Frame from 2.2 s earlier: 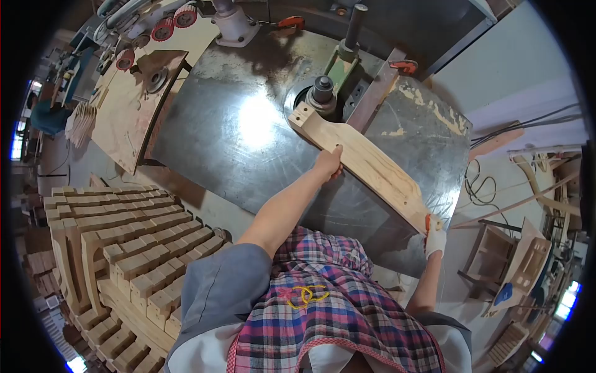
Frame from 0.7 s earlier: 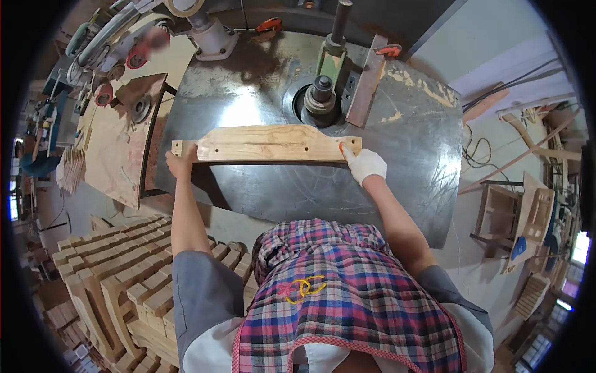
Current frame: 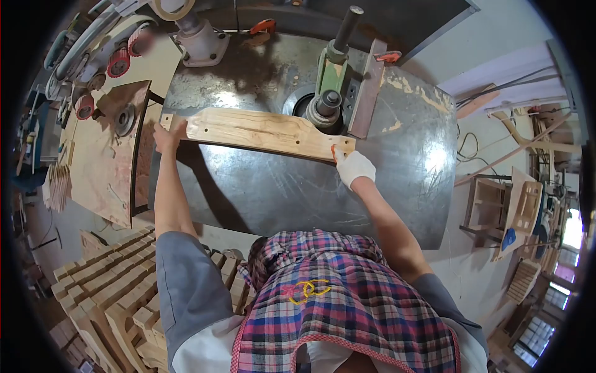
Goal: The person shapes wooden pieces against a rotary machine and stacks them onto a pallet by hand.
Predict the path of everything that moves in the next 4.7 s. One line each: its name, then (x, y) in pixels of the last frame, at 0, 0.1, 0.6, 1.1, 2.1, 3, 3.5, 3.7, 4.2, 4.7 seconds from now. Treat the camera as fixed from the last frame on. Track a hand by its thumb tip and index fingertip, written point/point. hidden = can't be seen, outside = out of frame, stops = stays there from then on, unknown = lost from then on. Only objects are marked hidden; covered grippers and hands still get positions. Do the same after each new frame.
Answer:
shaped wooden piece with dark streak: (253, 131) (251, 130) (233, 164) (247, 223) (301, 269) (334, 346) (330, 355) (332, 356) (328, 353) (326, 353)
left hand: (185, 121)/(164, 127) (179, 126)/(160, 133) (165, 191)/(151, 203) (189, 252)/(182, 268) (306, 291)/(295, 283) (342, 359)/(339, 353) (336, 363)/(333, 355) (336, 362)/(335, 354) (342, 353)/(341, 347) (350, 343)/(350, 340)
right hand: (336, 149)/(350, 167) (334, 142)/(348, 160) (311, 141)/(330, 151) (329, 203)/(345, 198) (384, 232)/(391, 237) (346, 318)/(328, 313) (339, 343)/(312, 355) (341, 345)/(317, 359) (338, 353)/(319, 356) (333, 350)/(320, 354)

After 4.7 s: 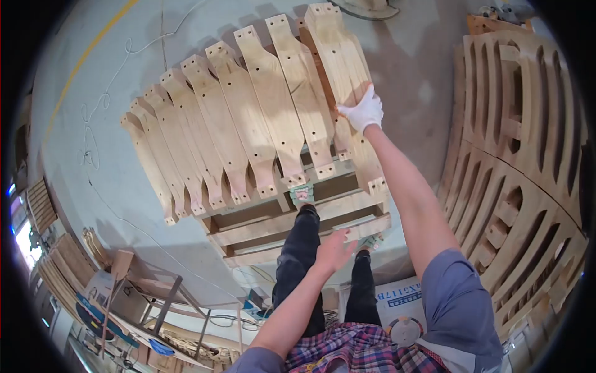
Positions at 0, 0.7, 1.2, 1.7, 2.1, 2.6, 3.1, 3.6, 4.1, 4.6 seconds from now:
shaped wooden piece with dark streak: (346, 79) (339, 78) (345, 92) (378, 96) stops
shaped wooden piece with drilled holes: (566, 245) (566, 245) (566, 245) (566, 245) (566, 245) (566, 245) (566, 245) (556, 258) (550, 288) (538, 298)
left hand: (353, 243)/(346, 232) (347, 231)/(341, 219) (351, 234)/(345, 223) (349, 248)/(347, 239) (370, 292)/(370, 286) (468, 336)/(470, 332) (488, 351)/(491, 348) (530, 322)/(545, 316) unknown
right hand: (340, 108)/(373, 87) (329, 93)/(358, 75) (329, 100)/(351, 78) (359, 195)/(370, 174) (406, 291)/(414, 280) (422, 339)/(421, 333) (441, 344)/(437, 339) (476, 361)/(474, 356) (534, 339)/(534, 333) (521, 346)/(522, 340)

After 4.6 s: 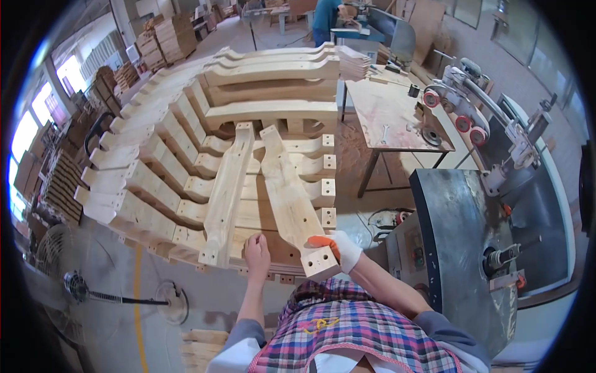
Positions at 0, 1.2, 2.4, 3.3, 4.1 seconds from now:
shaped wooden piece with drilled holes: (291, 199) (262, 198) stops
shaped wooden piece with round knot: (272, 110) (258, 111) (296, 167) (450, 298) (458, 316)
left hand: (262, 239)/(261, 235) (254, 247)/(248, 235) (235, 237)/(236, 228) (449, 272)/(446, 275) (457, 290)/(446, 296)
right hand: (314, 241)/(311, 239) (305, 121)/(307, 97) (379, 236)/(373, 215) (471, 353)/(470, 354) (469, 357)/(464, 363)

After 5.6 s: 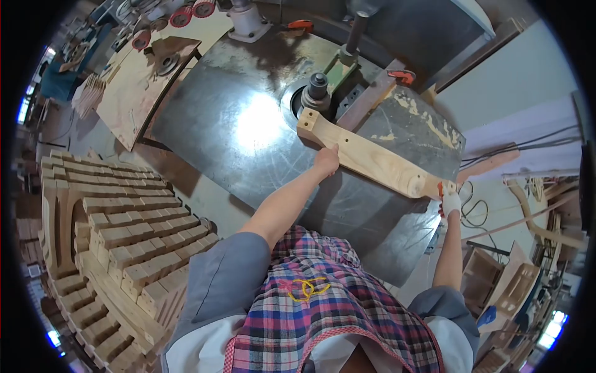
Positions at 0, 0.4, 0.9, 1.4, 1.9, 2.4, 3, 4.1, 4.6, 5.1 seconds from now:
shaped wooden piece with round knot: (377, 163) (375, 166) (333, 144) (283, 115) (247, 105) (208, 129) (204, 190) (195, 225) (196, 213) (202, 215)
left hand: (334, 145)/(334, 165) (331, 146)/(334, 157) (286, 117)/(285, 132) (242, 91)/(243, 104) (207, 90)/(210, 103) (169, 132)/(176, 142) (157, 195)/(161, 182) (129, 222)/(127, 220) (136, 216)/(132, 206) (136, 212)/(133, 211)
right hand: (445, 184)/(443, 200) (441, 193)/(437, 209) (402, 185)/(406, 201) (348, 155)/(364, 166) (309, 122)/(331, 132) (270, 123)/(294, 123) (284, 208)/(302, 198) (302, 223)/(319, 195) (309, 223)/(322, 202) (314, 224)/(326, 204)

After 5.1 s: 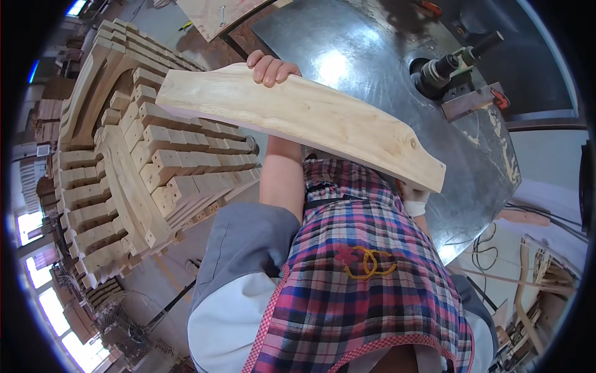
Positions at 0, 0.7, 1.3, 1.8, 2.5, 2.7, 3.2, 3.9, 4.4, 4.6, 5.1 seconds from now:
shaped wooden piece with round knot: (312, 115) (321, 135) (314, 108) (373, 111) (434, 183) (453, 174) (464, 158) (452, 146) (433, 109) (417, 88) (380, 46)
left hand: (245, 71)/(247, 65) (241, 79)/(239, 81) (260, 77)/(275, 68) (316, 72)/(334, 68) (405, 149)/(392, 161) (429, 143)/(419, 156) (437, 127)/(434, 129) (428, 106)/(419, 109) (398, 63)/(389, 77) (380, 43)/(370, 57) (339, 12)/(330, 26)
right hand: (398, 179)/(415, 166) (432, 194)/(438, 175) (405, 194)/(419, 183) (441, 196)/(436, 195) (480, 229)/(473, 239) (493, 218)/(488, 227) (505, 198)/(498, 210) (488, 204)/(483, 216) (474, 172)/(471, 185) (463, 149)/(463, 162) (434, 95)/(443, 117)

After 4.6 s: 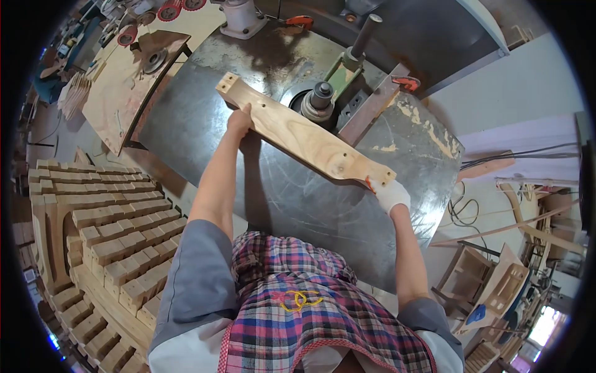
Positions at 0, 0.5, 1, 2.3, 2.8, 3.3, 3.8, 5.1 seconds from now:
shaped wooden piece with round knot: (300, 137) (247, 111) (208, 128) (292, 248) (321, 209) (327, 213) (373, 190) (365, 189)
left hand: (248, 104)/(246, 122) (201, 88)/(201, 106) (162, 121)/(168, 137) (353, 254)/(329, 221) (369, 235)/(360, 221) (271, 191)/(275, 208) (328, 174)/(330, 188) (324, 152)/(327, 167)
right hand: (371, 179)/(381, 185) (317, 141)/(339, 153) (275, 133)/(300, 134) (409, 288)/(463, 262) (394, 257)/(406, 246) (399, 250)/(397, 258) (439, 219)/(431, 233) (417, 243)/(408, 256)

